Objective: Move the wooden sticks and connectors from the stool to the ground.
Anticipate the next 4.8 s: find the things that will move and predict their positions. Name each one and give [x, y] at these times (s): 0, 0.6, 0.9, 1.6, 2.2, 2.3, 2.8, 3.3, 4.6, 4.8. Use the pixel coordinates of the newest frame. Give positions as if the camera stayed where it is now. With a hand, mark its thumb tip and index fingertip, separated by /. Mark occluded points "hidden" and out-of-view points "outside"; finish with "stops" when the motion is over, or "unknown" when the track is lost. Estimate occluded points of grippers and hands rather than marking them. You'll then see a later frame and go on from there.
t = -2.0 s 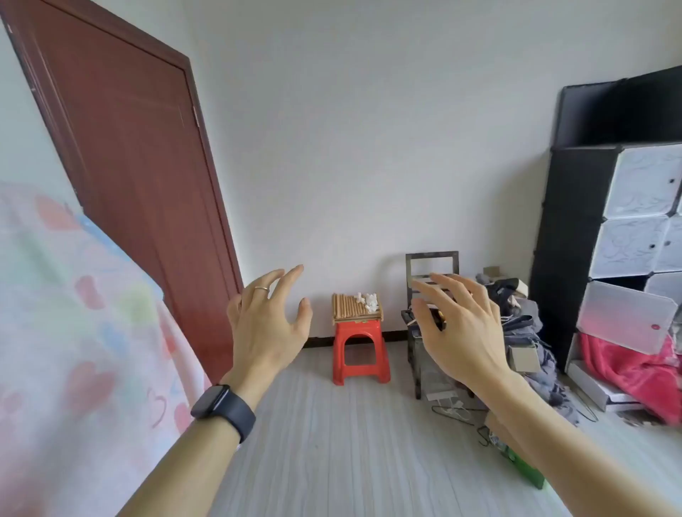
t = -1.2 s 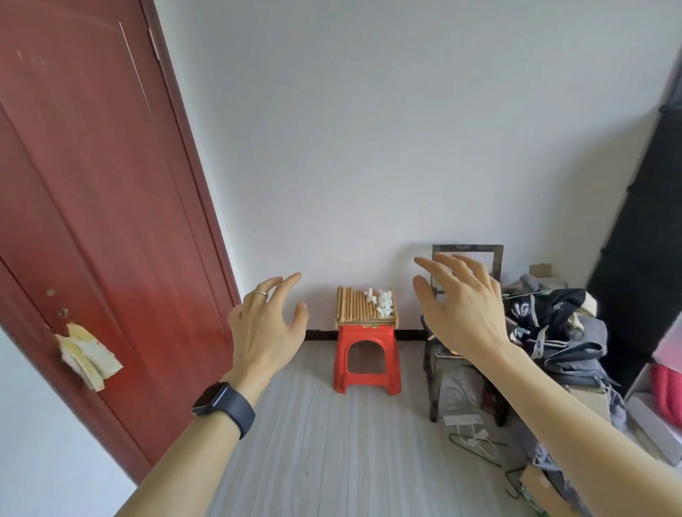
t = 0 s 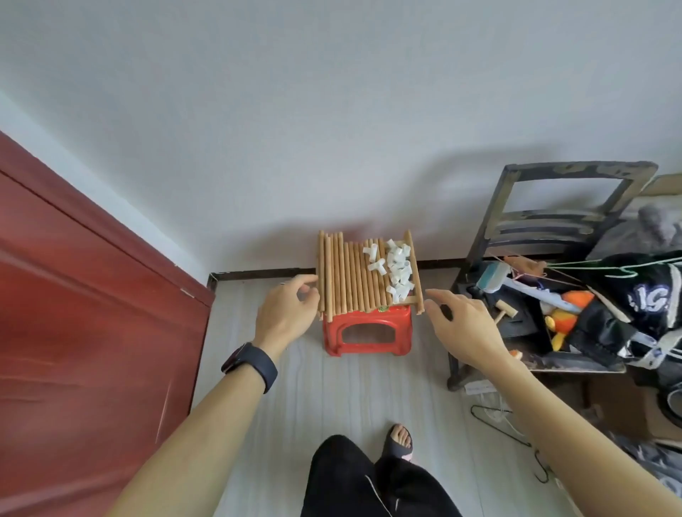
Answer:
slatted wooden rack panels: [369, 275] [369, 275] [369, 275] [366, 275] [422, 220] [451, 212] outside outside hidden hidden
left hand: [311, 287]/[318, 275] [315, 254]/[314, 253] [313, 257]/[307, 262] [317, 257]/[320, 268] [371, 171]/[366, 201] [400, 154]/[392, 183] outside/[659, 238] outside unknown
right hand: [429, 300]/[426, 290] [409, 257]/[407, 262] [419, 252]/[418, 257] [412, 261]/[409, 273] [496, 219]/[485, 245] [534, 217]/[515, 246] outside unknown

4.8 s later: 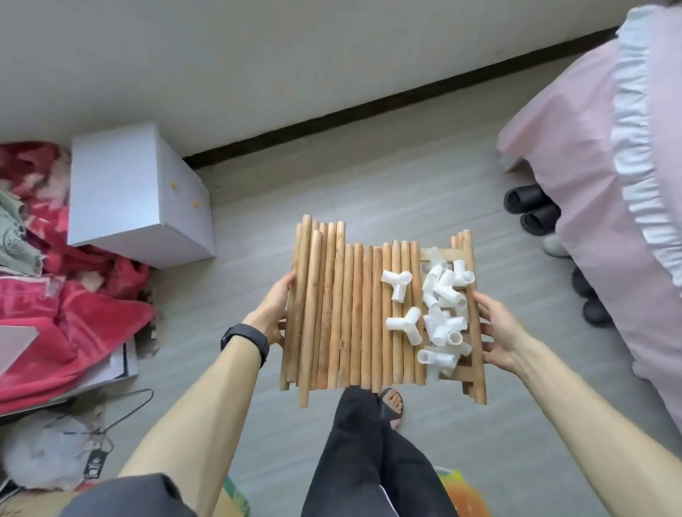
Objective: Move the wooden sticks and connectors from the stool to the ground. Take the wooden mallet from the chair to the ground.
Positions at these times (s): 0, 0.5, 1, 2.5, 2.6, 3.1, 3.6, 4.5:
slatted wooden rack panels: [382, 314] [383, 289] [382, 303] hidden hidden hidden hidden hidden
left hand: [295, 269]/[303, 292] [325, 271]/[336, 279] [339, 297]/[348, 301] unknown
right hand: [466, 290]/[452, 308] [426, 262]/[418, 281] [413, 283]/[409, 297] unknown

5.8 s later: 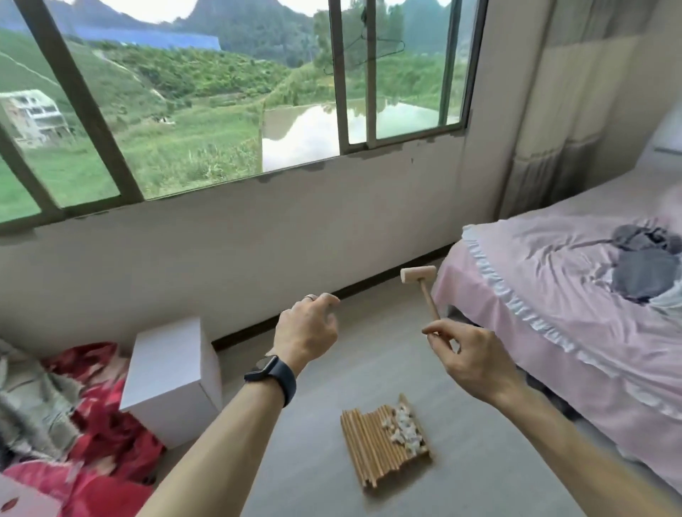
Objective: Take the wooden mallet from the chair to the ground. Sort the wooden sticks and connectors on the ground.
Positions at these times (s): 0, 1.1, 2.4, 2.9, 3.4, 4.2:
small wooden mallet: [427, 295] [456, 393] [442, 423] stops
left hand: [330, 314]/[338, 299] [390, 403]/[387, 403] [382, 431]/[375, 423] [367, 464]/[357, 456] [369, 457]/[356, 464] [382, 458]/[364, 448]
right hand: [430, 338]/[423, 335] [460, 399]/[460, 396] [414, 418]/[416, 414] [427, 440]/[431, 431] [425, 432]/[425, 435] [402, 447]/[390, 432]

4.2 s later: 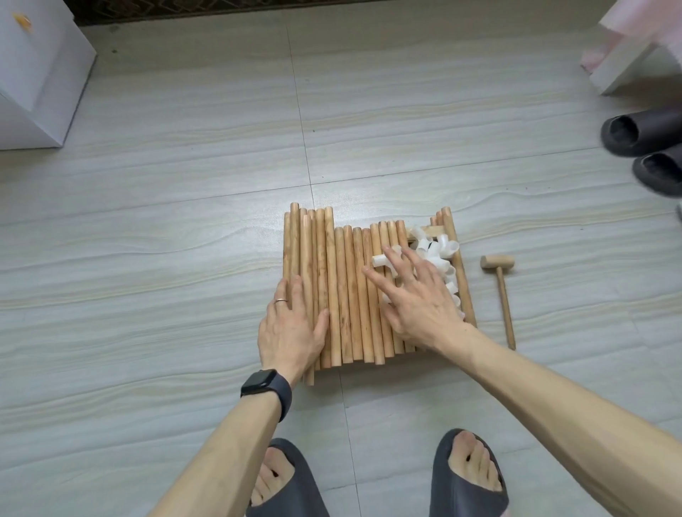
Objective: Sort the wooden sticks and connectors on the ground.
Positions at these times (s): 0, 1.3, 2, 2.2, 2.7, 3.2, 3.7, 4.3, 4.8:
pair of wooden sticks: hidden [297, 286] [296, 282] [299, 280] [210, 284] [144, 342] [128, 354] [140, 353] [140, 353]
bunch of wooden sticks: hidden [388, 290] [376, 293] [372, 293] [312, 310] [193, 365] [171, 340] [179, 363] [179, 363]
bunch of long wooden sticks: hidden hidden hidden hidden hidden [299, 292] [299, 292] [307, 281] [306, 259]
bunch of short wooden sticks: hidden hidden hidden hidden [353, 287] [353, 287] [353, 287] [354, 291] [374, 280]
white three-way connector: [386, 258] [394, 184] stops
left hand: [324, 308]/[292, 274] [324, 304]/[298, 277] [323, 293]/[287, 280] [320, 292]/[290, 284] [223, 304]/[209, 301] [183, 346]/[150, 333] [211, 340]/[182, 297] [321, 299]/[291, 281] [307, 287]/[289, 272]
right hand: [383, 303]/[367, 263] [397, 299]/[406, 295] [370, 291]/[395, 280] [363, 287]/[395, 274] [283, 307]/[299, 296] [215, 362]/[227, 332] [331, 283]/[344, 269] [330, 303]/[377, 284] [362, 298]/[389, 277]

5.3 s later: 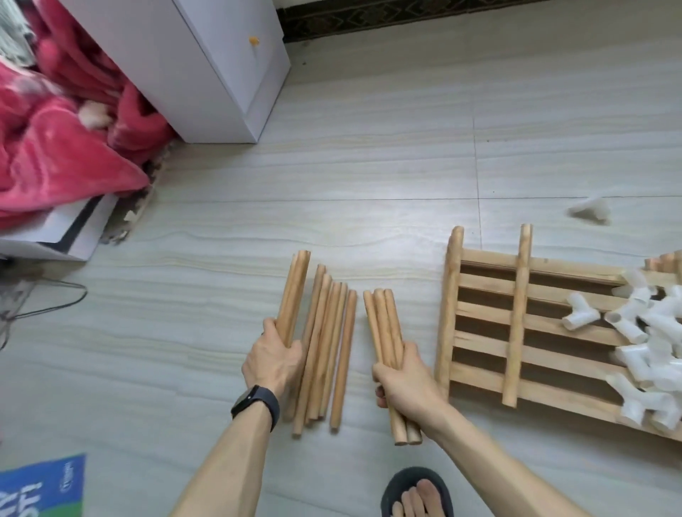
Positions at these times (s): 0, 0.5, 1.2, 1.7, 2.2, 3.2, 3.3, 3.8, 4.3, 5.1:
bunch of long wooden sticks: [288, 314] [286, 339] stops
bunch of short wooden sticks: [391, 357] [359, 350] stops
single wooden stick: [518, 316] [518, 316] [409, 310] [376, 342] [401, 342] stops
white three-way connector: [590, 210] [590, 210] [590, 210] [590, 210] [590, 210] outside outside hidden hidden hidden
handful of white connectors: hidden hidden hidden hidden [643, 400] [643, 400] [643, 400] [621, 386] [591, 367] [281, 443]
handful of white connectors: hidden hidden hidden hidden [668, 375] [668, 375] [668, 375] [662, 366] outside [361, 430]
left hand: [294, 341]/[276, 327] [363, 355]/[317, 316] [358, 355]/[314, 314] [360, 358]/[316, 318] [483, 291]/[474, 242] [583, 333]/[598, 310] [578, 322]/[593, 307] [638, 412]/[617, 369] [593, 390]/[580, 362] [303, 435]/[302, 430]
right hand: [377, 370]/[388, 350] [366, 388]/[366, 351] [425, 350]/[425, 336] [370, 392]/[372, 364] [573, 240]/[562, 232] outside [669, 396]/outside [636, 367]/[641, 345] outside [351, 424]/[352, 386]

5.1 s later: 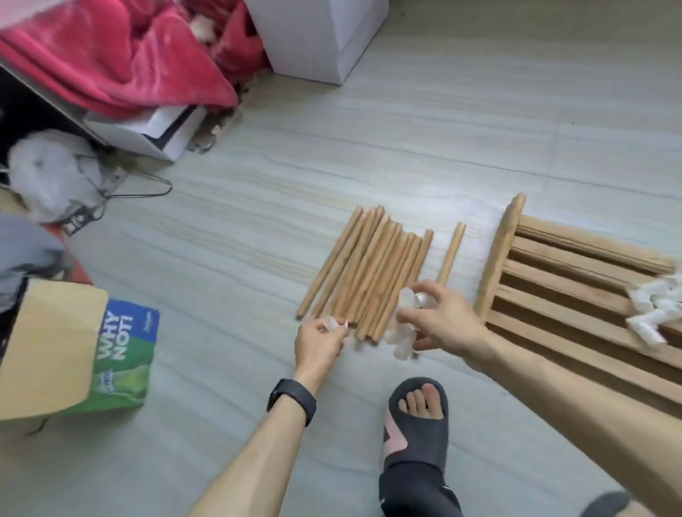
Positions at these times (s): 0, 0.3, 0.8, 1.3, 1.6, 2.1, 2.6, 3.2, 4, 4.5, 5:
handful of white connectors: [332, 324] [308, 358] [286, 371] [303, 370] [313, 370] stops
handful of white connectors: [405, 322] [355, 361] [330, 370] [337, 355] [341, 347] stops
small handful of white connectors: [650, 309] [650, 309] [650, 309] [650, 309] [650, 309] [667, 290] [627, 304] [599, 305] [627, 300] [428, 261] [285, 357]
handful of white connectors: [671, 293] [671, 293] [671, 293] [671, 293] [671, 293] [670, 309] [667, 315] outside outside [533, 308] [352, 374]
left hand: [346, 329]/[346, 325] [320, 359]/[319, 351] [302, 374]/[282, 357] [386, 296]/[374, 270] [588, 301]/[585, 263] [659, 312]/outside [635, 309]/[663, 287] [609, 321]/[612, 296] [640, 304]/[664, 295] [441, 265]/[454, 247] [291, 360]/[292, 346]
right hand: [398, 315]/[402, 291] [341, 373]/[340, 356] [340, 379]/[322, 349] [448, 314]/[431, 300] [651, 335]/[654, 310] outside outside outside outside [573, 324]/[563, 288] [349, 385]/[351, 360]

